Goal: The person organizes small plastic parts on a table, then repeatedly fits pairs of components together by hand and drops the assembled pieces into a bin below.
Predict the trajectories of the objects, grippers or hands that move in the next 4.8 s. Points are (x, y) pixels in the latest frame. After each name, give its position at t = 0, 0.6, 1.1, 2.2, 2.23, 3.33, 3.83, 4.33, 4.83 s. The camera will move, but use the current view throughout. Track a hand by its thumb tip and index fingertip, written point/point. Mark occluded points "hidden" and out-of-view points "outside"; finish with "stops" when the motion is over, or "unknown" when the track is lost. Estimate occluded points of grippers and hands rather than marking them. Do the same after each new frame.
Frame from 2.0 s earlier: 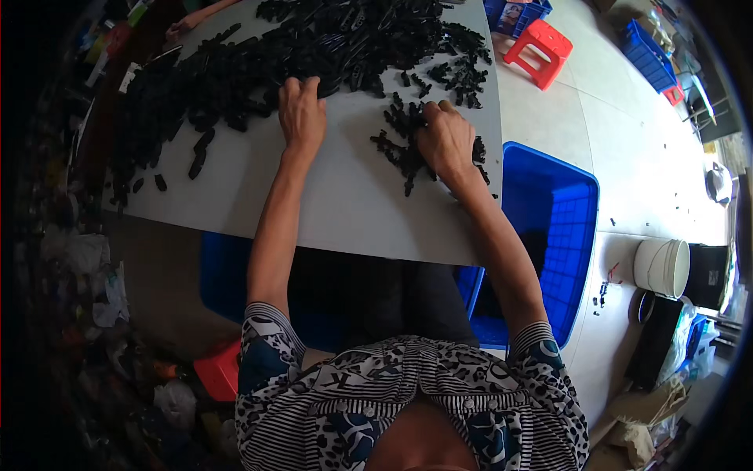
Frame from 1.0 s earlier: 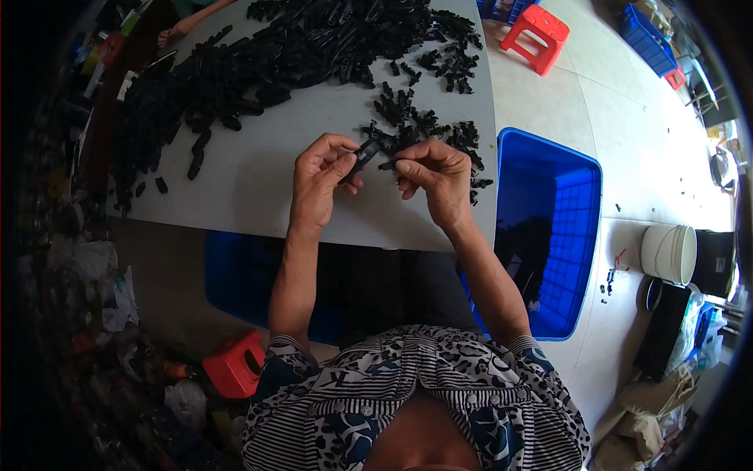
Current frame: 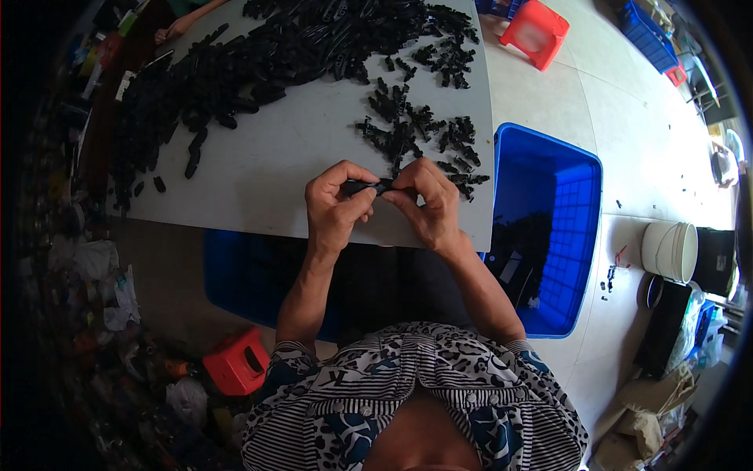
black oblong plastic shell: (367, 187) (319, 249) hidden hidden hidden hidden hidden hidden hidden
bunch of black plastic shells: hidden hidden (252, 89) (289, 145) (292, 148) (343, 157) (335, 156) stops
black oblong plastic shell: hidden hidden hidden hidden hidden hidden hidden (349, 190) (393, 213)
small black plastic clip: hidden hidden hidden hidden hidden hidden (471, 182) (482, 198) (442, 217)
left hand: (373, 189)/(376, 182) (318, 252)/(319, 243) (191, 157)/(174, 155) (272, 127)/(261, 115) (275, 129)/(263, 117) (313, 146)/(306, 125) (335, 203)/(352, 181) (343, 197)/(345, 181) (398, 223)/(396, 205)
right hand: (386, 197)/(396, 186) (344, 258)/(346, 238) (288, 105)/(291, 75) (290, 138)/(298, 111) (293, 141)/(301, 112) (488, 175)/(485, 163) (483, 188)/(480, 180) (488, 197)/(488, 196) (456, 221)/(450, 216)

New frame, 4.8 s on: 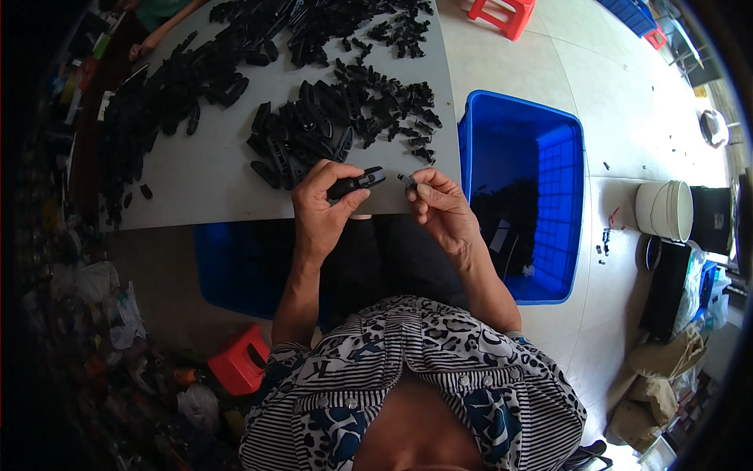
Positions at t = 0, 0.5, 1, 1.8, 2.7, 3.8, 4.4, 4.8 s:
black oblong plastic shell: (356, 183) (372, 185) (367, 188) (375, 189) (374, 213) (368, 214) stops
small black plastic clip: (407, 181) (400, 185) (389, 184) (388, 194) hidden hidden hidden hidden
left hand: (364, 192)/(358, 174) (374, 195)/(373, 176) (375, 196)/(375, 179) (359, 169)/(378, 165) (373, 213)/(369, 208) (362, 227)/(356, 217) (351, 219)/(344, 212) (352, 219)/(348, 214)
right hand: (422, 184)/(416, 179) (402, 189)/(406, 185) (388, 191)/(393, 188) (390, 200)/(399, 193) (385, 220)/(394, 204) (386, 223)/(393, 214) (380, 216)/(373, 206) (367, 220)/(375, 209)

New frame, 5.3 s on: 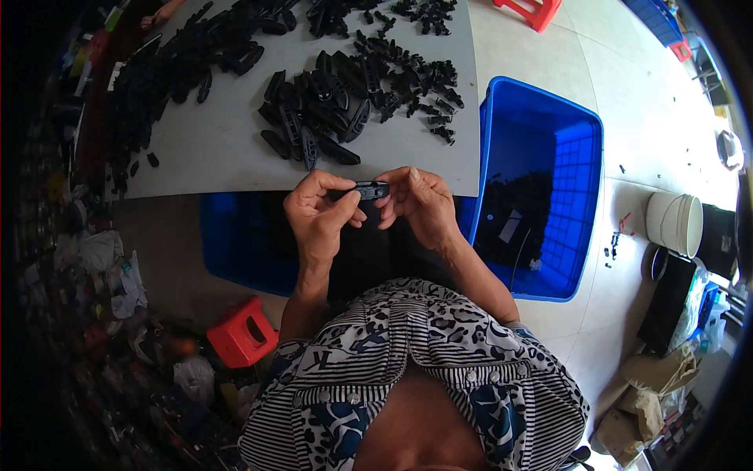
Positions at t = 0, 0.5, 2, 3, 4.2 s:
black oblong plastic shell: (339, 152) (339, 152) (368, 132) (378, 166) (337, 221)
small black plastic clip: (446, 134) (445, 134) (424, 138) (401, 165) hidden
left hand: (352, 191)/(348, 187) (291, 203)/(286, 191) (370, 139)/(367, 130) (387, 172)/(389, 158) (338, 224)/(342, 213)
right hand: (418, 166)/(380, 183) (455, 150)/(462, 138) (430, 144)/(432, 140) (408, 179)/(407, 168) (375, 213)/(378, 197)

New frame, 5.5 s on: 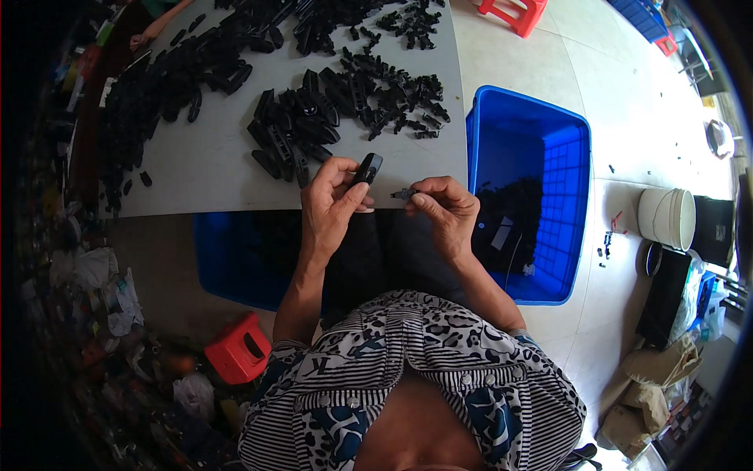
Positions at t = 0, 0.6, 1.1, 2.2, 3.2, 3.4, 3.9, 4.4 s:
black oblong plastic shell: (365, 172) (379, 182) (383, 199) (374, 206) hidden hidden hidden hidden
black oblong plastic shell: (301, 168) (301, 168) (301, 168) (301, 168) (300, 172) (297, 173) (325, 173) (354, 177)
small black plastic clip: hidden hidden hidden hidden (427, 138) (419, 154) (410, 184) (391, 186)
left hand: (364, 181)/(362, 169) (371, 189)/(369, 178) (394, 216)/(393, 182) (376, 208)/(377, 203) (316, 174)/(298, 161) (310, 172)/(293, 161) (324, 184)/(314, 173) (361, 191)/(349, 166)
right hand: (415, 196)/(417, 190) (412, 191)/(416, 188) (400, 198)/(404, 191) (387, 213)/(395, 199) (439, 147)/(441, 139) (435, 160)/(435, 157) (420, 187)/(426, 180) (399, 193)/(405, 187)

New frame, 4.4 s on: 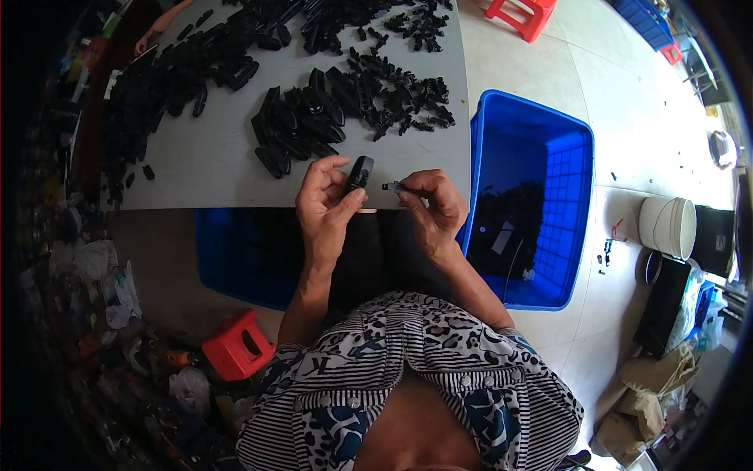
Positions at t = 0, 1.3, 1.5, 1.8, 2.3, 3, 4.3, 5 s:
black oblong plastic shell: (358, 177) (368, 200) (369, 203) (365, 218) hidden hidden hidden hidden
black oblong plastic shell: (269, 162) (269, 162) (269, 162) (269, 162) (269, 162) (266, 171) (358, 180) (359, 192)
small black plastic clip: hidden hidden hidden hidden (425, 127) (417, 168) (380, 182) (380, 190)
left hand: (364, 191)/(353, 165) (375, 202)/(378, 197) (371, 207)/(374, 202) (355, 220)/(359, 215) (288, 197)/(285, 193) (273, 162)/(266, 163) (340, 173)/(354, 172) (363, 192)/(367, 188)
right hand: (402, 195)/(408, 188) (398, 211)/(402, 200) (391, 206)/(399, 192) (380, 220)/(386, 209) (429, 136)/(433, 128) (425, 175)/(421, 164) (389, 192)/(392, 185) (389, 201)/(387, 192)

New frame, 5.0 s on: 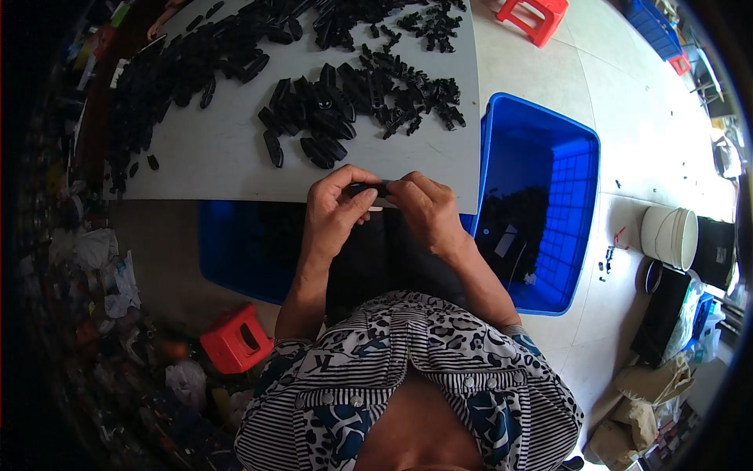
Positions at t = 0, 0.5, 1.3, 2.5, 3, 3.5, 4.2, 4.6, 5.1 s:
black oblong plastic shell: (368, 190) (373, 209) hidden hidden hidden hidden hidden hidden hidden
black oblong plastic shell: (273, 148) (273, 148) (273, 148) (361, 174) (372, 173) (373, 184) (404, 197) (397, 191) (388, 207)
small black plastic clip: hidden hidden (442, 121) (405, 181) (400, 181) (399, 189) hidden hidden hidden
left hand: (372, 189)/(376, 186) (373, 211)/(375, 208) (281, 192)/(276, 195) (360, 181)/(349, 147) (371, 182)/(363, 149) (387, 195)/(381, 171) (378, 181)/(383, 182) (376, 183)/(378, 180) (373, 203)/(371, 195)
right hand: (398, 200)/(396, 191) (384, 217)/(388, 205) (448, 131)/(456, 128) (420, 189)/(424, 193) (417, 189)/(418, 193) (404, 197)/(412, 197) (409, 203)/(410, 204) (397, 195)/(407, 187) (385, 212)/(394, 202)

